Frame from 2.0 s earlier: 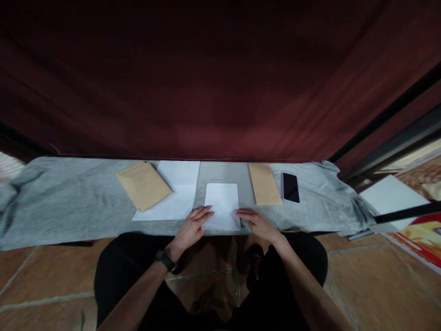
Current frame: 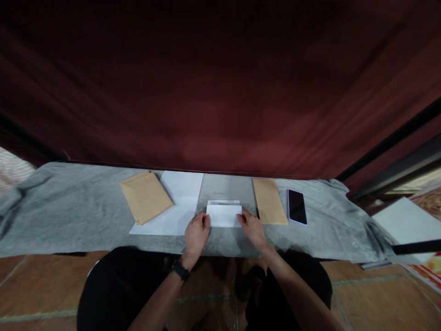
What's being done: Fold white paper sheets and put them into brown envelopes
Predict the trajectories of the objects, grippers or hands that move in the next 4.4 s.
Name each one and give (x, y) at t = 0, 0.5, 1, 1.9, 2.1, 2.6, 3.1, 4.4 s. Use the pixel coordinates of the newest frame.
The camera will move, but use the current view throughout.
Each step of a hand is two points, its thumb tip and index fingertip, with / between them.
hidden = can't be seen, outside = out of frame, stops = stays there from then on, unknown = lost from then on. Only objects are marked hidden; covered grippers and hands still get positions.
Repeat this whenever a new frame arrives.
left hand: (207, 216)/(207, 220) (209, 212)/(206, 213) (208, 211)/(206, 211) (210, 210)/(208, 209) (231, 217)/(230, 207) (225, 218)/(220, 205) (228, 220)/(221, 205) (212, 224)/(208, 218)
right hand: (240, 216)/(240, 218) (240, 212)/(242, 211) (228, 218)/(227, 206) (229, 220)/(229, 207) (231, 221)/(229, 208) (234, 220)/(236, 207) (241, 217)/(241, 212) unknown

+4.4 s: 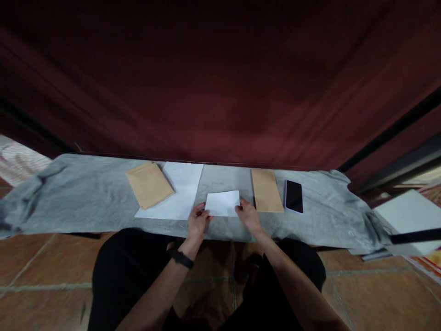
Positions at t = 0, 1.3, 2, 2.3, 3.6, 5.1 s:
left hand: (209, 211)/(206, 205) (224, 208)/(219, 196) (221, 212)/(219, 200) (218, 218)/(218, 205) (217, 218)/(215, 203) (217, 210)/(214, 197)

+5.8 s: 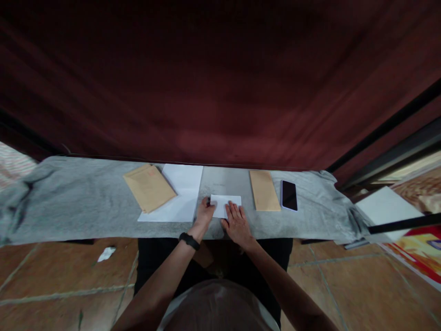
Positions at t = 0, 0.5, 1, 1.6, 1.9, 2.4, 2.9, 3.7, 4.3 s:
left hand: (214, 205)/(214, 198) (220, 205)/(217, 203) (209, 205)/(205, 190) (227, 215)/(229, 203) (222, 216)/(221, 202) (213, 220)/(219, 210) (212, 216)/(222, 210) unknown
right hand: (223, 221)/(226, 207) (234, 200)/(227, 200) (237, 210)/(235, 209) (235, 210)/(234, 206) (229, 215)/(228, 203) (229, 214)/(231, 202) (222, 219)/(220, 206) (238, 207)/(238, 206) (240, 214)/(239, 211)

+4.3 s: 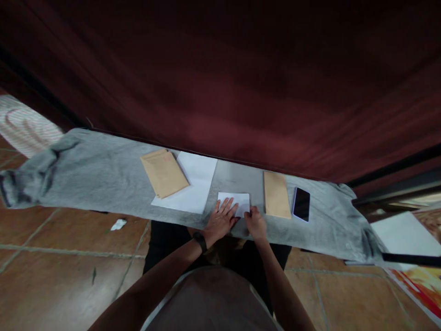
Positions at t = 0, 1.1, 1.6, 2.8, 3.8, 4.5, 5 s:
folded white paper sheet: (234, 205) (233, 206) (234, 205) (232, 205) (236, 185) (238, 202) (236, 201)
left hand: (237, 219)/(238, 205) (237, 221)/(237, 206) (226, 212)/(225, 198) (227, 210)/(224, 195) (223, 191)/(226, 179) (226, 213)/(234, 203) (230, 209)/(230, 195)
right hand: (249, 214)/(248, 211) (239, 211)/(241, 199) (242, 212)/(246, 200) (241, 205)/(242, 195) (247, 193)/(243, 192) (242, 213)/(237, 203) (236, 209)/(241, 197)

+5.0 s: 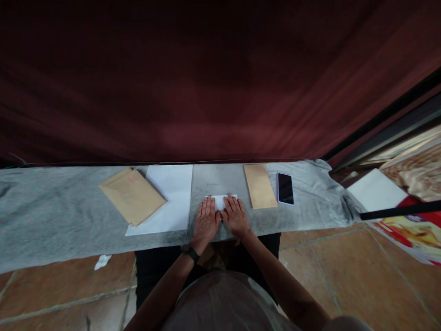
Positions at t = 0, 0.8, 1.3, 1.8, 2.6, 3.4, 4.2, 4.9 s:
left hand: (216, 215)/(213, 200) (220, 213)/(217, 199) (213, 215)/(212, 201) (214, 231)/(215, 216) (214, 245)/(212, 223) (213, 242)/(212, 222) (219, 225)/(216, 209) (218, 223)/(213, 207)
right hand: (223, 212)/(225, 200) (228, 211)/(232, 198) (219, 213)/(219, 200) (222, 214)/(223, 201) (222, 214)/(224, 201) (227, 200)/(224, 196) (228, 224)/(221, 218) (226, 213)/(225, 201)

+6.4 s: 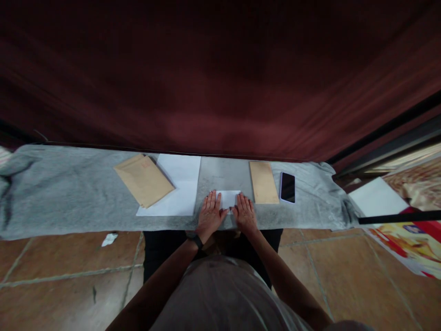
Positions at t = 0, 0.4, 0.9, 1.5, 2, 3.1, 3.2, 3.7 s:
left hand: (226, 210)/(220, 195) (222, 210)/(220, 195) (238, 211)/(241, 201) (233, 208)/(234, 196) (227, 228)/(231, 213) (224, 233)/(227, 217) (224, 233)/(227, 217) (222, 230)/(220, 213)
right hand: (234, 209)/(238, 196) (228, 215)/(228, 202) (232, 223)/(231, 214) (232, 222)/(231, 210) (233, 216)/(229, 204) (223, 207)/(219, 197) stops

